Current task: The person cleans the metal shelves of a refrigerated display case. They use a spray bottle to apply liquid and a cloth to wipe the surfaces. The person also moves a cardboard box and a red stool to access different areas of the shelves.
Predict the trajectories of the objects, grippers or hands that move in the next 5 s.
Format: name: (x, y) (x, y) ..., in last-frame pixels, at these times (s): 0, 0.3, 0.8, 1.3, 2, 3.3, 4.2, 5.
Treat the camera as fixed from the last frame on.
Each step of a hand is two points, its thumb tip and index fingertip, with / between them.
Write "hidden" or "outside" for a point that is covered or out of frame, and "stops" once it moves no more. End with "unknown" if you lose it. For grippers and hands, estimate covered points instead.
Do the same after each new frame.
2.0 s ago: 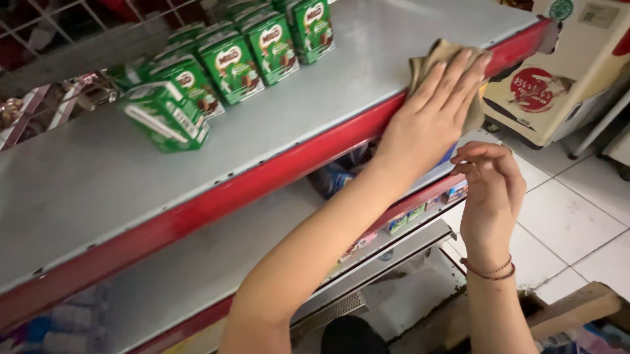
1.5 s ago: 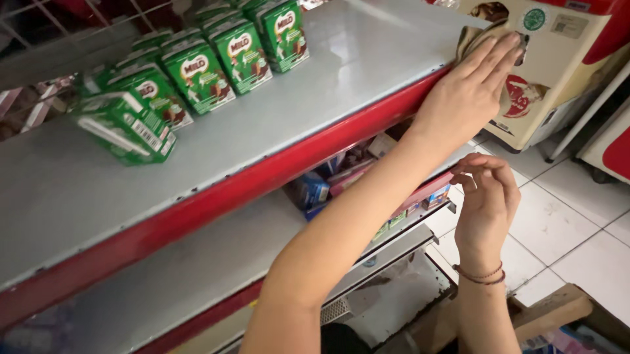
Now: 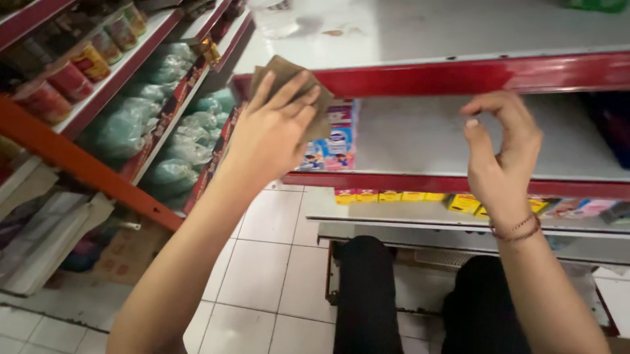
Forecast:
plain brown cloth: (290, 96) (241, 104) (397, 88) (272, 99) (297, 99) outside outside (615, 95)
left hand: (299, 138)/(311, 110) (255, 134)/(262, 110) (405, 121)/(428, 72) (278, 120)/(277, 83) (313, 118)/(308, 81) outside outside (616, 115)/outside
right hand: (470, 121)/(471, 117) (437, 123)/(452, 77) (432, 135)/(440, 93) (432, 136)/(432, 98) (430, 135)/(433, 95) outside outside outside

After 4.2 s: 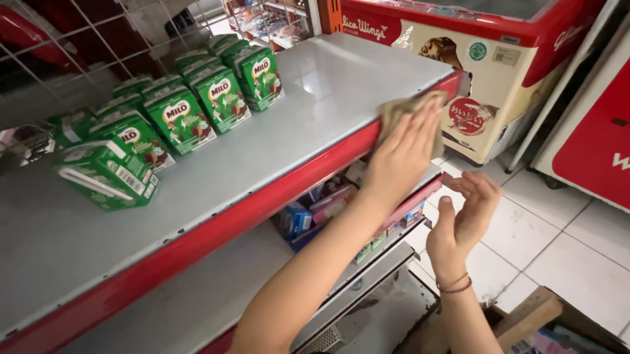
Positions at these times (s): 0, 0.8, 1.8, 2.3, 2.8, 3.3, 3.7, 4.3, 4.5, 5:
plain brown cloth: (411, 122) (208, 248) outside outside outside outside (283, 296) (384, 226) (410, 200) (429, 193)
left hand: (427, 142)/(432, 104) (226, 257)/(225, 223) outside outside outside outside (297, 304)/(298, 273) (399, 243)/(405, 212) (425, 219)/(430, 191) (438, 215)/(441, 188)
right hand: (445, 197)/(469, 174) (290, 262)/(283, 240) outside outside outside outside/(258, 346) (337, 317)/(331, 300) (420, 303)/(418, 288) (426, 298)/(425, 284) (429, 303)/(427, 291)

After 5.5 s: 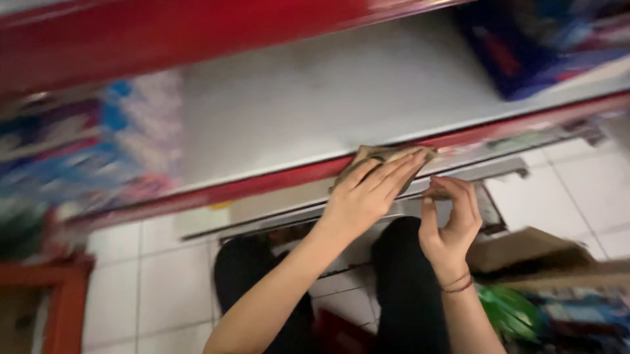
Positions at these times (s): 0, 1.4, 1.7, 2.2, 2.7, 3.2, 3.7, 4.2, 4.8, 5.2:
plain brown cloth: (382, 165) (149, 252) (116, 264) (117, 264) (283, 214) (476, 157) outside outside outside (512, 133)
left hand: (395, 180)/(416, 153) (162, 267)/(157, 238) (150, 278)/(130, 249) (128, 275)/(116, 249) (301, 233)/(287, 192) (484, 168)/(502, 138) outside outside outside (513, 156)/(540, 127)
right hand: (430, 196)/(434, 178) (284, 236)/(265, 213) (280, 240)/(262, 218) (281, 239)/(264, 216) (331, 206)/(327, 193) (541, 156)/(546, 143) outside outside outside (542, 176)/(550, 163)

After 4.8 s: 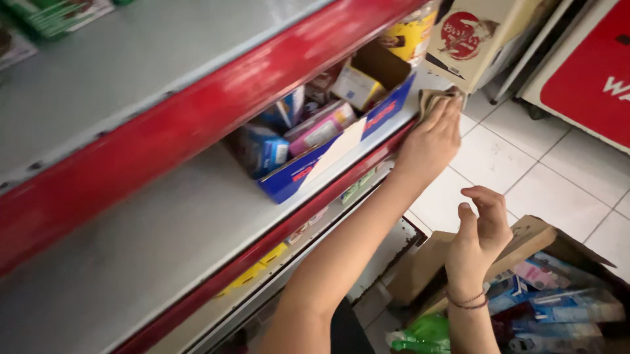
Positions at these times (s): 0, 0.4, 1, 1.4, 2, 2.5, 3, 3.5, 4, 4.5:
plain brown cloth: (438, 106) (329, 200) outside outside outside outside outside outside (192, 343) (175, 353)
left hand: (452, 133)/(454, 103) (341, 219)/(346, 188) outside outside outside outside outside outside outside/(203, 333) outside/(197, 341)
right hand: (464, 209)/(464, 196) (369, 230)/(366, 218) outside outside outside outside outside outside (223, 332)/(214, 324) (240, 321)/(230, 311)

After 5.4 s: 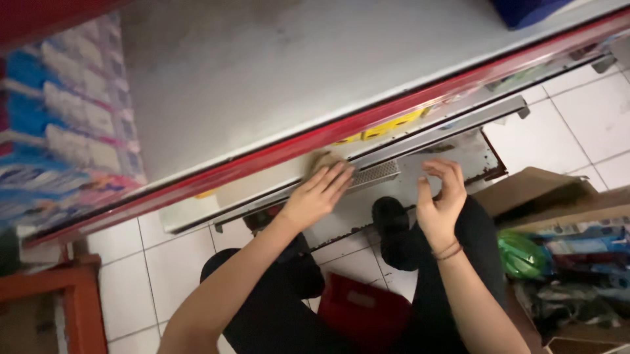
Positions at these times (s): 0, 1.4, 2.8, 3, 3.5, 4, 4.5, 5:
plain brown cloth: (330, 167) (566, 80) (200, 240) (174, 256) (208, 253) (320, 248) (592, 323) outside
left hand: (335, 193)/(349, 173) (551, 113)/(561, 95) (210, 255)/(214, 234) (184, 269)/(182, 253) (222, 257)/(208, 235) (323, 256)/(314, 234) (569, 324)/(560, 309) (530, 296)/(537, 301)
right hand: (424, 178)/(425, 165) (558, 159)/(563, 149) (269, 247)/(258, 239) (267, 252)/(256, 243) (266, 260)/(255, 252) (344, 253)/(346, 206) (607, 330)/(610, 316) outside

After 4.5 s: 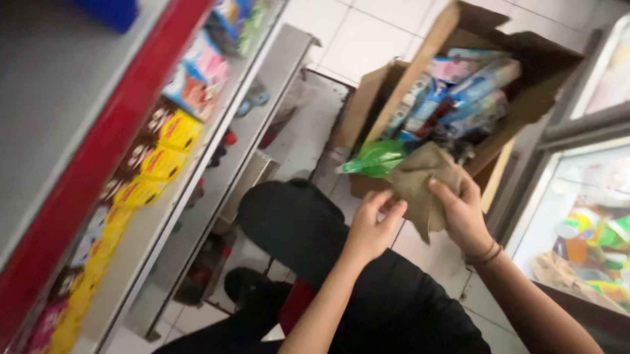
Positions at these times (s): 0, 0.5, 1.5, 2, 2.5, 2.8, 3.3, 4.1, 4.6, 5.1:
plain brown cloth: (425, 185) (487, 110) hidden hidden hidden hidden hidden hidden hidden hidden
gray-green checkered cloth: (447, 163) (447, 163) (440, 161) (214, 267) (176, 302) (154, 330) outside outside outside hidden
left hand: (402, 206)/(397, 195) (395, 189)/(404, 187) (377, 194)/(378, 182) (191, 339)/(174, 274) outside outside outside outside unknown
right hand: (433, 184)/(433, 169) (484, 143)/(509, 120) (475, 143)/(476, 146) (242, 251)/(216, 250) (185, 285)/(165, 281) (161, 317)/(147, 316) outside outside unknown

